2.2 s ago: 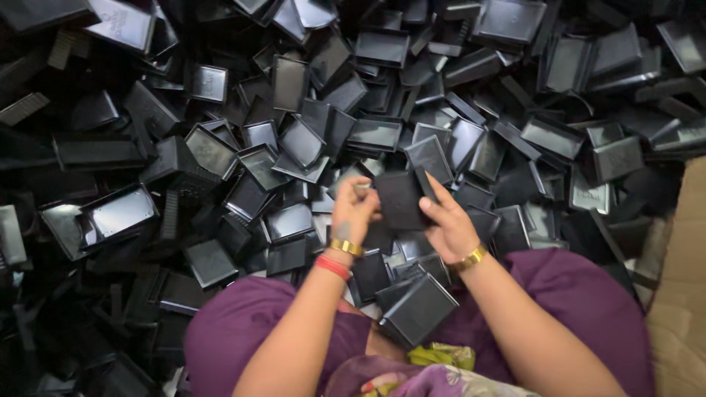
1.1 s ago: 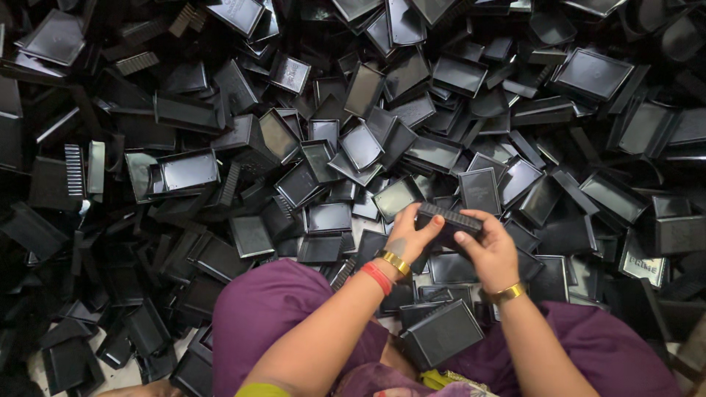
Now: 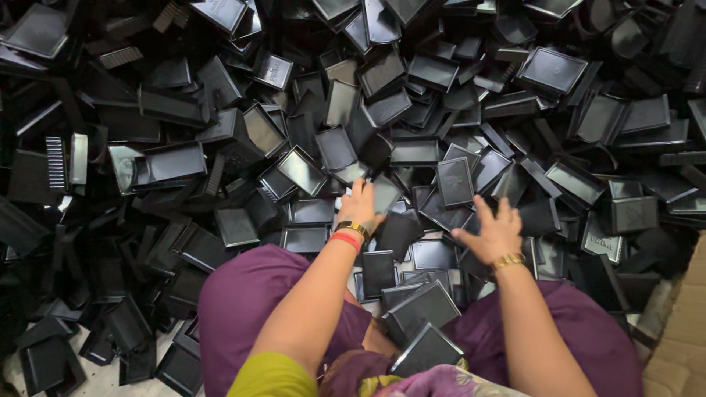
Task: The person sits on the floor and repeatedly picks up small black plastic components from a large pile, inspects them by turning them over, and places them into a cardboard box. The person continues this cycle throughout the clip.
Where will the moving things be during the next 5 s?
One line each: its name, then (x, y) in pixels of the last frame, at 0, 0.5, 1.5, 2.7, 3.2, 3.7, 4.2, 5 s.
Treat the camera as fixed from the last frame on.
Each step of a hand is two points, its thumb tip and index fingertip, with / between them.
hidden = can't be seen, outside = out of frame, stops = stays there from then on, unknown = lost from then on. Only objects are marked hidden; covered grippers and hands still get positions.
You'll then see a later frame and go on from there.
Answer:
black plastic case half: hidden (455, 236) (456, 224) (452, 196) (467, 197) (462, 200) (475, 212) (491, 235)
black plastic case half with ribbed edge: hidden hidden hidden hidden hidden (420, 186) (443, 204) (478, 236)
left hand: (383, 219)/(372, 182) (374, 193)/(371, 184) (444, 229)/(442, 212) (268, 146)/(212, 116) (385, 190)/(354, 129) (434, 194)/(414, 160) (455, 217)/(439, 179) (486, 251)/(461, 221)
right hand: (452, 235)/(476, 195) (468, 215)/(481, 198) (456, 217)/(468, 193) (449, 202)/(452, 188) (461, 198)/(464, 186) (436, 214)/(443, 179) (476, 220)/(467, 200) (522, 219)/(502, 220)

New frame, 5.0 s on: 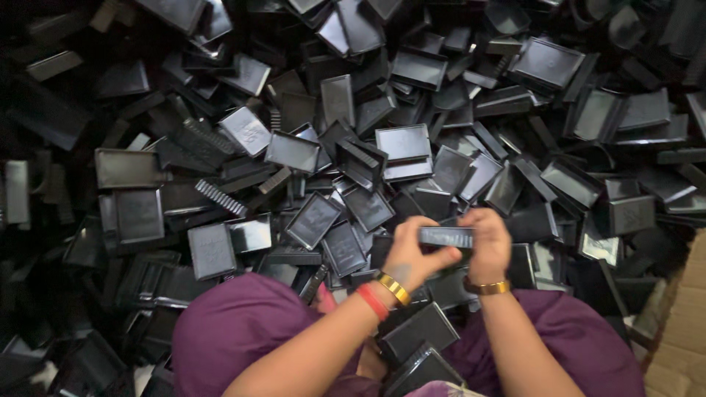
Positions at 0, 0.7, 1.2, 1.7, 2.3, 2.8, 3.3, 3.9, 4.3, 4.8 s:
black plastic case half: (446, 241) (421, 385) (421, 385) (421, 385) (421, 385) (421, 385) hidden hidden hidden hidden
black plastic case half: hidden hidden (397, 239) (446, 244) (465, 226) (453, 251) (435, 220) (396, 209) (417, 331) (417, 331)
black plastic case half with ribbed edge: hidden hidden hidden hidden (256, 162) (421, 186) (416, 201) (419, 197) (432, 299) hidden
left hand: (453, 250)/(428, 220) (415, 223)/(400, 196) (393, 190)/(393, 179) (331, 175)/(307, 151) (289, 178)/(277, 158) (392, 194)/(381, 174) (432, 225)/(406, 179) (428, 200)/(398, 179) (438, 237)/(438, 230) (383, 184)/(378, 170)
right hand: (488, 216)/(469, 217) (502, 195)/(475, 204) (427, 234)/(436, 201) (473, 205)/(438, 201) (473, 189)/(452, 189) (451, 199)/(425, 187) (434, 212)/(439, 177) (432, 225)/(435, 198) (498, 185)/(464, 187) (405, 230)/(434, 185)

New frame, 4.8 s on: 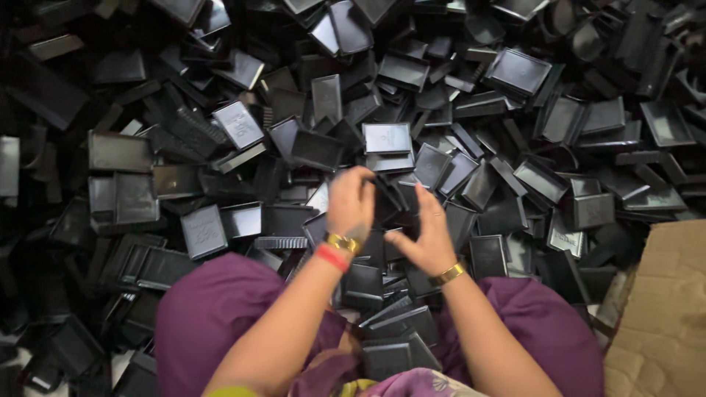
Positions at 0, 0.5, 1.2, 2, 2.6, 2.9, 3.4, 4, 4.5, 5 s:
black plastic case half: (384, 196) (447, 215) (439, 211) (434, 211) (414, 226) hidden hidden hidden hidden hidden
glossy black plastic case half: (387, 138) (387, 138) (388, 134) (403, 214) (407, 221) hidden hidden hidden hidden hidden
left hand: (372, 188)/(367, 174) (344, 201)/(322, 188) (395, 142)/(406, 118) (427, 219)/(397, 186) (400, 188)/(387, 207) (464, 278)/(469, 280) (449, 314)/(447, 296) (323, 174)/(316, 163) (229, 75)/(196, 59) (198, 51)/(164, 57)
right hand: (392, 233)/(420, 189) (458, 200)/(455, 194) (458, 187)/(435, 193) (436, 200)/(421, 195) (438, 217)/(422, 210) (485, 193)/(445, 193) (449, 200)/(435, 201) (363, 342)/(354, 317) (426, 261)/(414, 255) (473, 263)/(455, 262)

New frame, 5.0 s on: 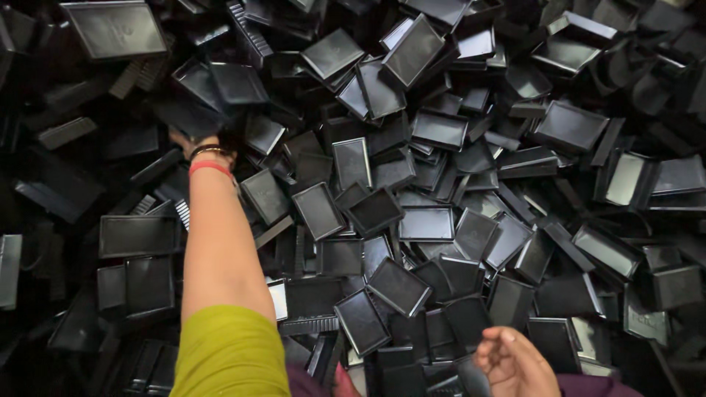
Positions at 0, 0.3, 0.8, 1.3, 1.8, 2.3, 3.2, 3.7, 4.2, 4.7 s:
black plastic case half: hidden hidden hidden (463, 318) (488, 291) (478, 288) (442, 304) (449, 304) outside outside
black plastic case half with ribbed edge: hidden hidden hidden hidden hidden (338, 218) (438, 279) (449, 284) hidden hidden
black plastic case half with ribbed edge: hidden hidden hidden hidden hidden hidden (362, 265) (362, 265) (362, 265) (382, 264)
left hand: (214, 116)/(181, 122) (238, 119)/(224, 101) (368, 213)/(354, 194) (422, 293)/(413, 269) (360, 189)/(348, 172) (347, 240)/(329, 232) (427, 272)/(416, 262) (420, 271)/(427, 266) (439, 338)/(446, 335) (383, 279)/(351, 238)
right hand: (511, 337)/(491, 336) (506, 325)/(489, 323) (486, 278)/(474, 277) (429, 322)/(443, 255) (496, 257)/(460, 258) (485, 269)/(453, 257) (446, 312)/(443, 278) (450, 314)/(449, 280) (541, 271)/(501, 296) (450, 282)/(444, 278)

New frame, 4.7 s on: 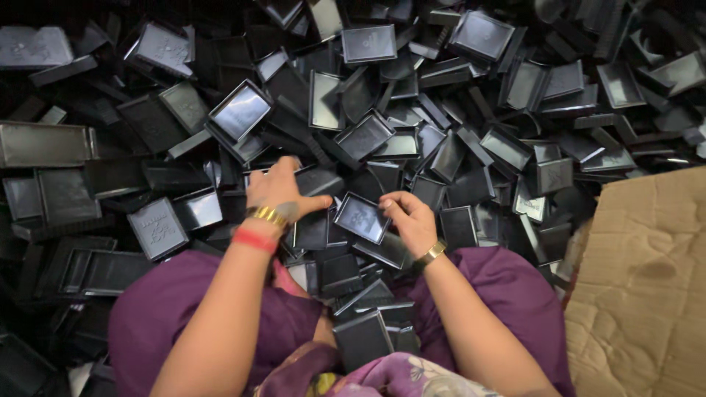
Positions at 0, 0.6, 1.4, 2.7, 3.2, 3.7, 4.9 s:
black plastic case half: (362, 217) (415, 158) (368, 194) (407, 229) (403, 251) (386, 222) (329, 298)
black plastic case half with ribbed edge: (316, 182) (328, 173) (351, 191) (399, 227) (398, 250) (383, 219) (332, 298)
left hand: (323, 204)/(292, 168) (326, 169)/(328, 157) (367, 201)/(348, 170) (418, 252)/(406, 216) (411, 248)/(410, 241) (388, 225)/(381, 198) (388, 240)/(392, 237)
right hand: (386, 203)/(382, 201) (414, 184)/(422, 171) (388, 211)/(381, 191) (442, 180)/(425, 201) (417, 204)/(408, 222) (393, 209)/(384, 184) (450, 174)/(428, 173)

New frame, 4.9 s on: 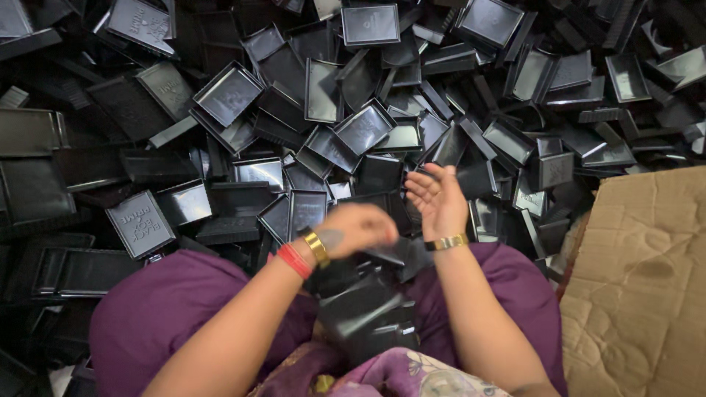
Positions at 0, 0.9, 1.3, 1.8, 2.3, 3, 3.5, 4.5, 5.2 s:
black plastic case half with ribbed edge: hidden hidden (329, 178) (343, 159) (353, 177) (366, 178) (405, 203) (333, 165) (382, 180)
black plastic case half: hidden hidden hidden (419, 178) (414, 179) (382, 183) (410, 206) (369, 180) (397, 183)
left hand: (387, 235)/(389, 231) (337, 178)/(311, 151) (330, 193)/(326, 165) (327, 143)/(321, 125) (349, 169)/(342, 147) (360, 178)/(363, 147) (404, 223)/(395, 197) (356, 161)/(353, 155) (373, 164)/(385, 142)
right hand: (450, 166)/(426, 165) (374, 185)/(371, 171) (392, 186)/(396, 167) (399, 204)/(428, 164) (396, 197)/(422, 165) (394, 186)/(385, 163) (448, 160)/(422, 188) (385, 174)/(376, 164) (420, 164)/(417, 143)

